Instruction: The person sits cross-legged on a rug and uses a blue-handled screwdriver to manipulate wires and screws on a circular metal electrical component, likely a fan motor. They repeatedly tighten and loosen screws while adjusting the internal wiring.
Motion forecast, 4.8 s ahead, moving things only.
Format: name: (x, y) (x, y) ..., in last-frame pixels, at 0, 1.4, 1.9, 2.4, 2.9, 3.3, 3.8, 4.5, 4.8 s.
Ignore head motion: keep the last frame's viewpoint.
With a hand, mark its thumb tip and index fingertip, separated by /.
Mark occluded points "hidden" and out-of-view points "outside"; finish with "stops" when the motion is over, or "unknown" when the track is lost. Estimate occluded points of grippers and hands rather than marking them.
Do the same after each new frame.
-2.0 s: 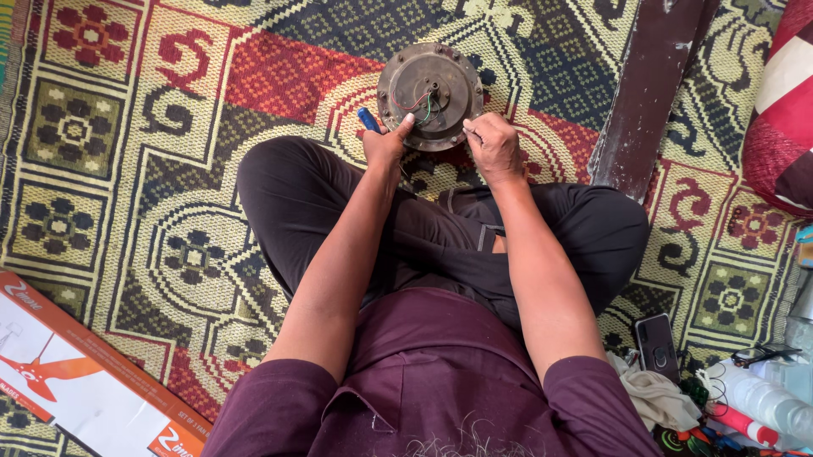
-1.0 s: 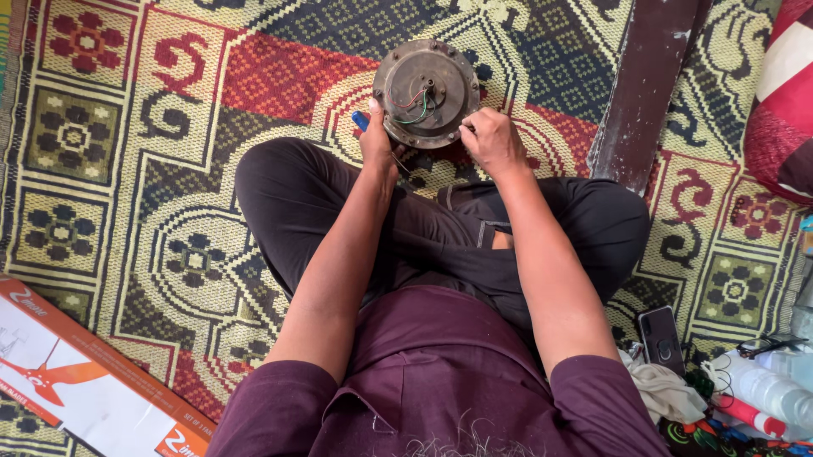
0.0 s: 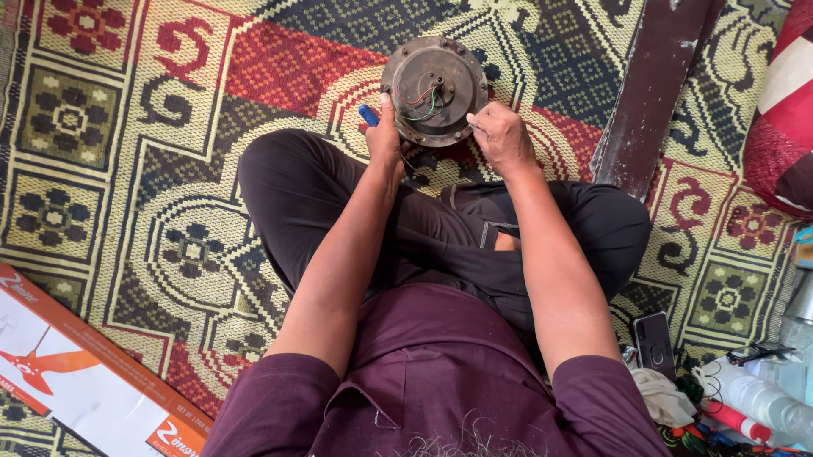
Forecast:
blue-handled screwdriver: (371, 118) (372, 119) (371, 119) (370, 119) (371, 117) (372, 116) (369, 119) (477, 77) (497, 79)
left hand: (383, 96)/(401, 116) (387, 97)/(401, 117) (390, 98)/(399, 114) (389, 99)/(401, 116) (388, 97)/(402, 114) (390, 94)/(402, 114) (388, 96)/(396, 118) (470, 102)/(474, 86) (472, 106)/(475, 79)
right hand: (472, 124)/(469, 119) (469, 123)/(477, 123) (468, 126)/(477, 122) (466, 127)/(477, 119) (460, 120)/(478, 121) (478, 99)/(493, 138) (470, 127)/(481, 122) (469, 92)/(469, 65) (486, 87)/(494, 75)

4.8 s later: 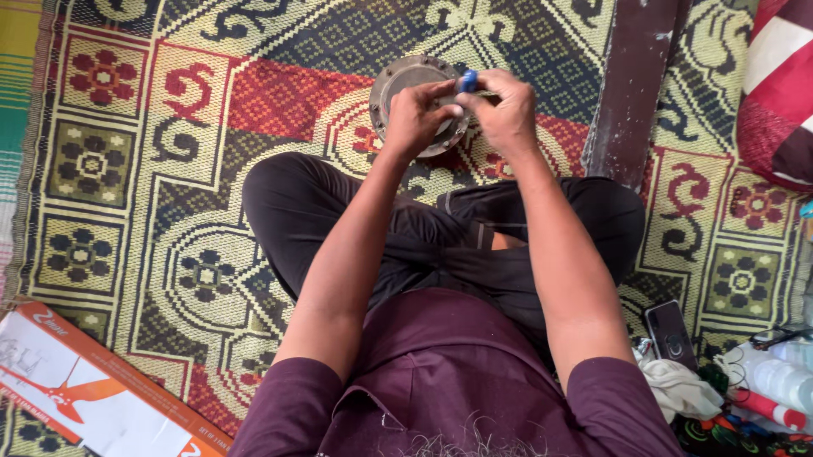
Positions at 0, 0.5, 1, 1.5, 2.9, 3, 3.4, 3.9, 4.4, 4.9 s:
blue-handled screwdriver: (467, 85) (488, 91) (477, 87) (474, 87) hidden hidden hidden hidden hidden hidden
left hand: (452, 114)/(450, 89) (437, 127)/(448, 110) (441, 138)/(456, 117) (427, 143)/(455, 116) (471, 77)/(465, 63) (480, 80)/(473, 67) (482, 88)/(484, 69) (482, 92)/(490, 77) (468, 81)/(483, 66) (474, 86)/(481, 66)
right hand: (458, 94)/(464, 82) (473, 91)/(495, 87) (460, 92)/(482, 85) (455, 94)/(480, 92) (461, 91)/(484, 103) (468, 83)/(483, 98) (467, 84)/(484, 95) (474, 87)/(466, 82) (466, 88)/(463, 80) (469, 82)/(482, 86)

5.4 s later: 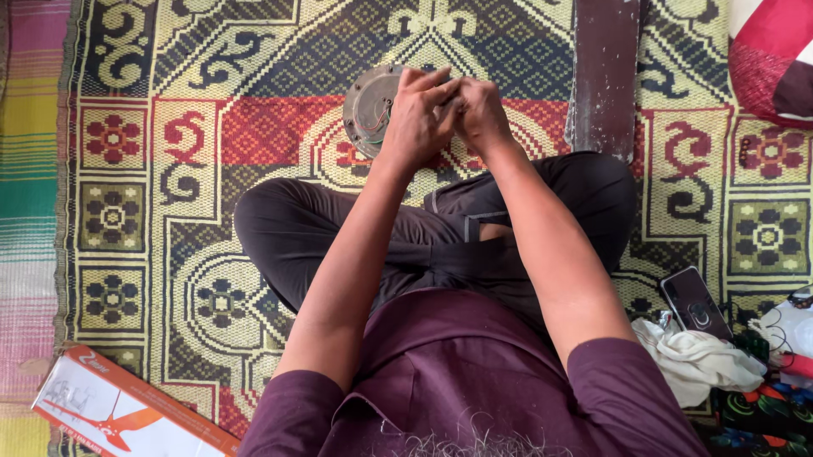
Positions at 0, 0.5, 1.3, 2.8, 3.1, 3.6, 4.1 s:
left hand: (449, 104)/(457, 80) (441, 90)/(443, 79) (448, 96)/(453, 76) (450, 96)/(446, 79) (439, 96)/(441, 80) (450, 102)/(443, 79) (426, 95)/(436, 78)
right hand: (439, 92)/(443, 97) (437, 98)/(456, 100) (442, 96)/(448, 101) (444, 87)/(444, 84) (431, 103)/(434, 78) (435, 91)/(435, 91) (427, 97)/(427, 77)

